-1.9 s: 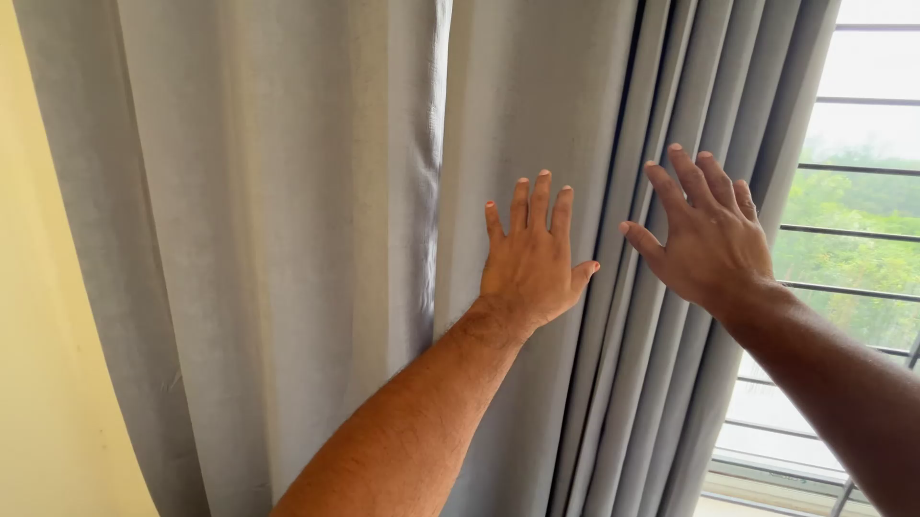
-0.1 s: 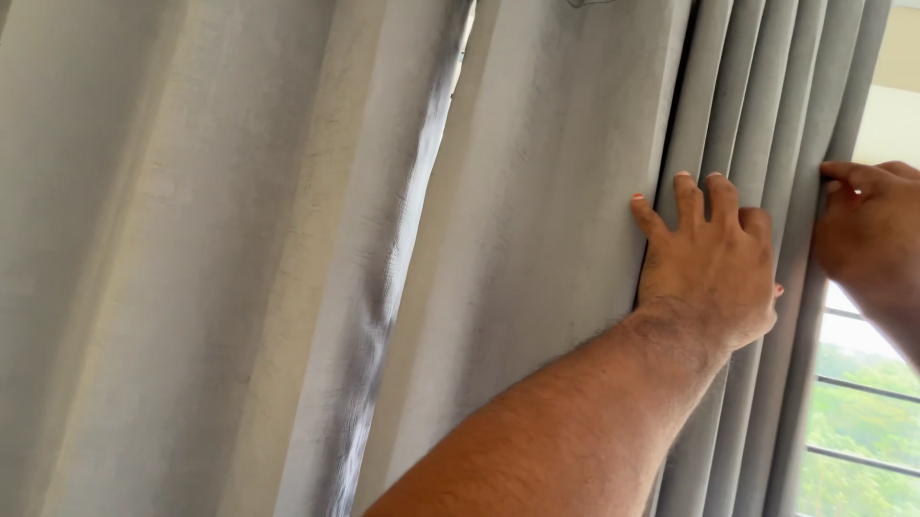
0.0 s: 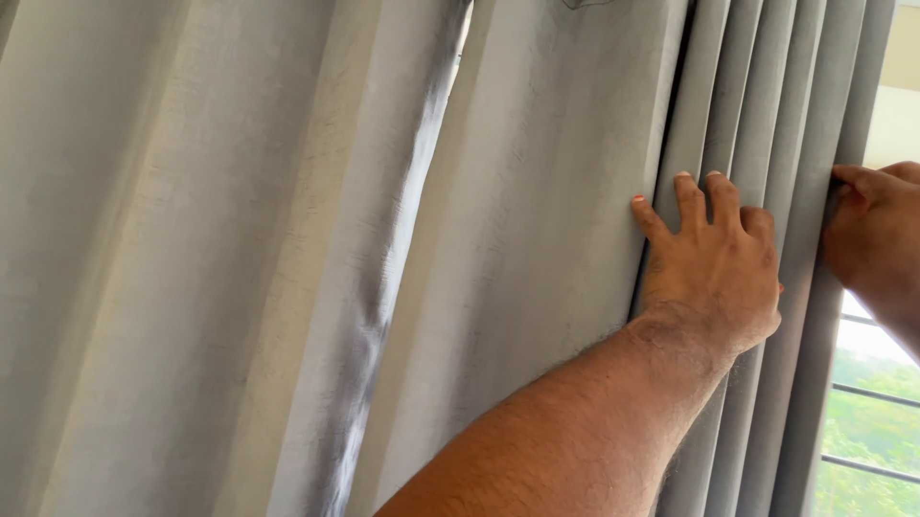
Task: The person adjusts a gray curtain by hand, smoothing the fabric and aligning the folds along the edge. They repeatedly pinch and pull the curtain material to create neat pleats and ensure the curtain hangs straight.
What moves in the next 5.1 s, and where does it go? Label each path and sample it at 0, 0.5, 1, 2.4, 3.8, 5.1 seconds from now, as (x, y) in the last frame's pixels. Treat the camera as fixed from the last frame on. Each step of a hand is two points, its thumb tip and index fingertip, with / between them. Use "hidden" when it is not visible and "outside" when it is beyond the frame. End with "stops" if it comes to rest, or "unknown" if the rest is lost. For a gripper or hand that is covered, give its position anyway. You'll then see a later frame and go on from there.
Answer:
gray eyelet curtain panel: (632, 273) (649, 258) (646, 257) (643, 237) (628, 211) (631, 272)
left hand: (769, 286)/(737, 208) (788, 256)/(736, 162) (768, 261)/(719, 168) (741, 278)/(729, 192) (779, 293)/(745, 263) (897, 319)/(841, 290)

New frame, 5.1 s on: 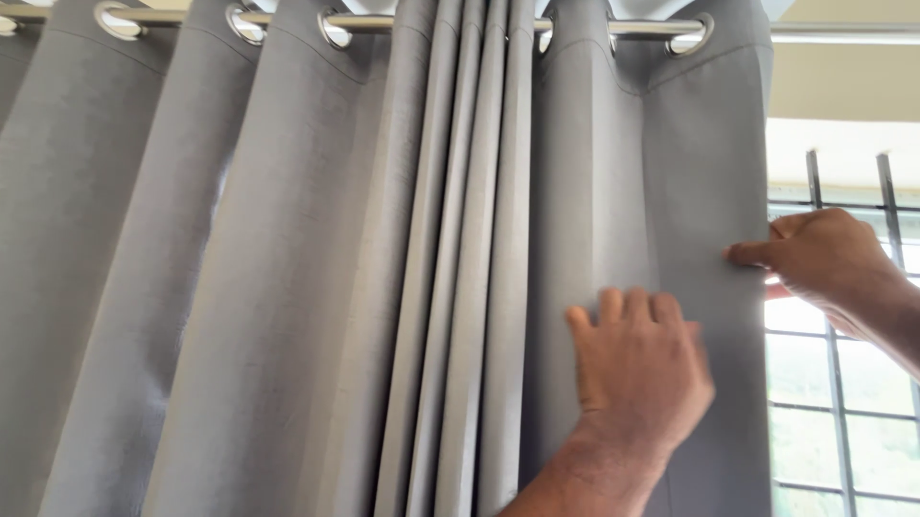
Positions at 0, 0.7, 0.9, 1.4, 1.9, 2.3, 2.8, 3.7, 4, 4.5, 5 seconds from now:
gray eyelet curtain panel: (489, 316) (491, 327) (491, 322) (472, 309) (476, 310) (481, 294) (487, 292) (472, 304) (479, 306) (477, 313) (474, 328)
left hand: (696, 332)/(657, 310) (775, 354)/(737, 354) (755, 317)/(738, 319) (755, 311)/(738, 327) (781, 348)/(751, 371) (775, 351)/(756, 302) (785, 360)/(774, 305) (755, 327)/(735, 287) (758, 308)/(744, 288) (773, 458)/(752, 420) (745, 476)/(732, 450)
right hand: (733, 253)/(750, 260) (731, 234)/(746, 283) (727, 237)/(752, 271) (732, 228)/(734, 239) (748, 261)/(750, 263) (764, 251)/(765, 259) (754, 264)/(764, 277) (735, 204)/(753, 215) (736, 229)/(748, 249) (741, 237)/(769, 251) (742, 263)/(765, 259)

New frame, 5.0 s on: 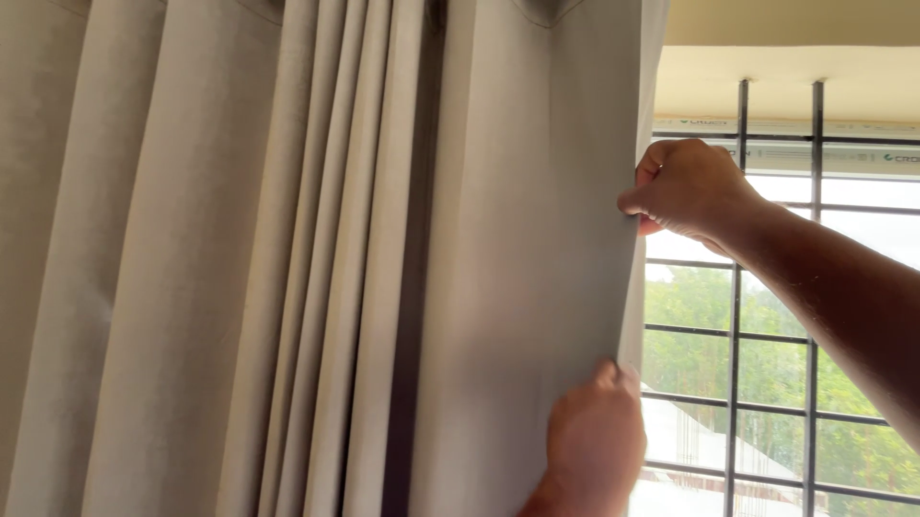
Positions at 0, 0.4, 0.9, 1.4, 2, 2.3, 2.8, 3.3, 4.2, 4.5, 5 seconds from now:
gray eyelet curtain panel: (388, 273) (401, 264) (397, 265) (393, 256) (397, 270) (393, 271) (389, 281) (389, 289) (400, 305) (408, 300) (433, 286)
left hand: (617, 397)/(615, 376) (667, 340)/(652, 312) (656, 446)/(656, 433) (654, 443)/(646, 408) (648, 471)/(645, 449) (666, 482)/(667, 462) (649, 452)/(637, 419) (637, 451)/(633, 416) (631, 433)/(631, 399) (691, 439)/(705, 404) (610, 320)/(592, 296)
right hand: (628, 210)/(647, 205) (628, 229)/(640, 187) (635, 256)/(645, 204) (637, 281)/(634, 273) (625, 401)/(645, 415) (640, 205)/(649, 255) (641, 338)/(629, 340) (622, 401)/(646, 418) (659, 324)/(655, 275) (695, 312)/(703, 284) (729, 274)/(731, 266)

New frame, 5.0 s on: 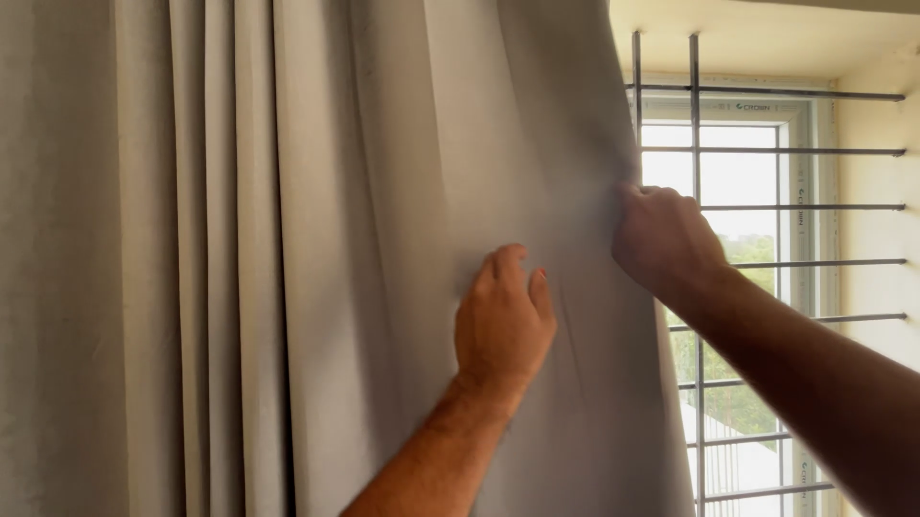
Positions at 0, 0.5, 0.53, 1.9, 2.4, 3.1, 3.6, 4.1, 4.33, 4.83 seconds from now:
gray eyelet curtain panel: (352, 258) (327, 263) (328, 264) (318, 220) (333, 222) (346, 218) (347, 221) (384, 224) (380, 222) (355, 228)
left hand: (541, 272)/(521, 251) (525, 234)/(494, 215) (529, 238)/(498, 220) (233, 95)/(149, 61) (307, 121)/(286, 125) (400, 91)/(381, 93) (300, 123)/(287, 96) (413, 126)/(429, 100) (403, 103)/(409, 114) unknown
right hand: (636, 218)/(636, 211) (599, 253)/(591, 255) (595, 263)/(585, 265) (565, 265)/(551, 230) (539, 253)/(537, 213) (531, 238)/(536, 204) stops

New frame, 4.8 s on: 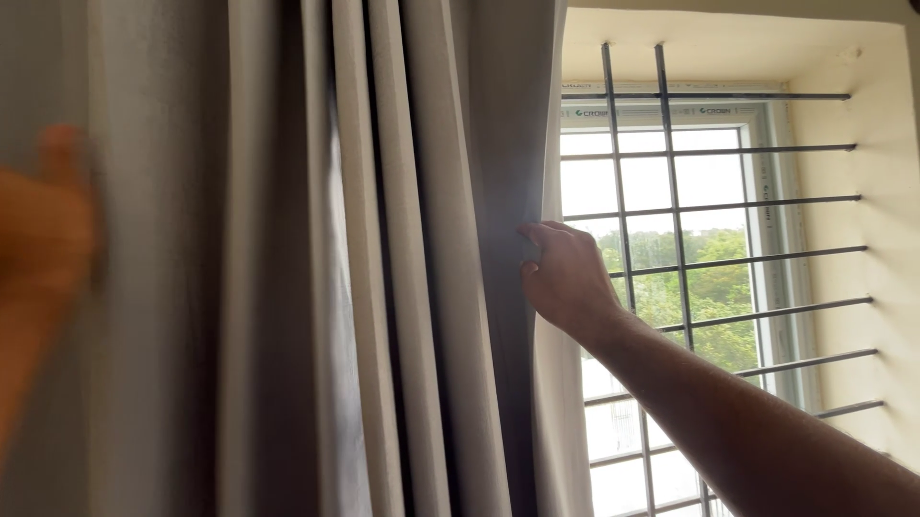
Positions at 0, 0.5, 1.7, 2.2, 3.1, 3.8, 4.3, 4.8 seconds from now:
gray eyelet curtain panel: (345, 258) (334, 252) (370, 260) (383, 245) (366, 247) (371, 305) (369, 354) (373, 388)
right hand: (529, 263)/(523, 226) (539, 266)/(529, 229) (549, 250)/(540, 233) (575, 230)/(591, 183) (586, 327)/(597, 328) (591, 399)/(590, 380) (582, 465)/(592, 467) outside/(593, 501)

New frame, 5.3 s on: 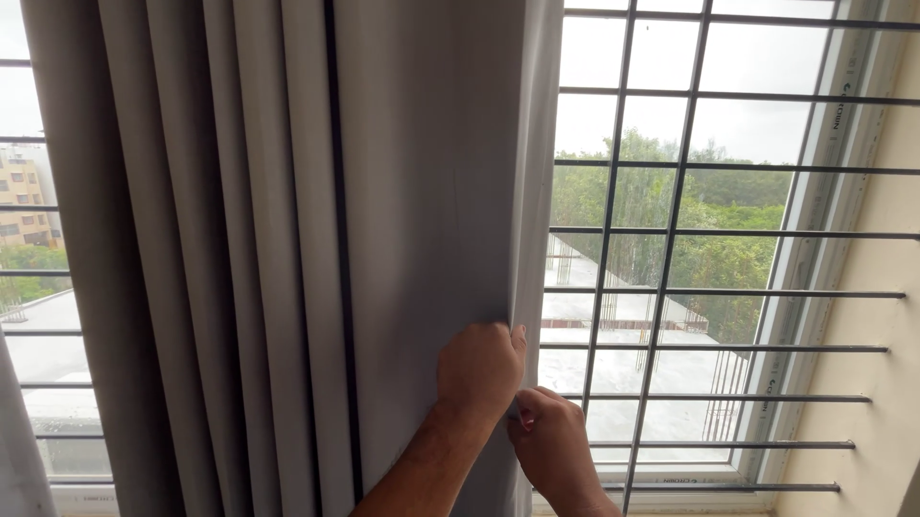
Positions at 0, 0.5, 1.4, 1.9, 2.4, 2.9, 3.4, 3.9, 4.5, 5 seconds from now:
gray eyelet curtain panel: (316, 251) (308, 264) (299, 281) (298, 290) (297, 306) (297, 335) (298, 376) (296, 394) (307, 397) (314, 383)
left hand: (522, 326)/(506, 358) (521, 356)/(502, 387) (514, 421)/(500, 436) (505, 440)/(492, 464) (500, 476)/(484, 485) (514, 494)/(470, 478) outside (483, 511)/outside outside outside
right hand: (512, 420)/(515, 420) (503, 454)/(501, 447) (507, 362)/(508, 358) (492, 382)/(500, 379) (498, 385)/(503, 383) (489, 393)/(496, 387) (489, 412)/(492, 400) (487, 463)/(484, 449) outside outside

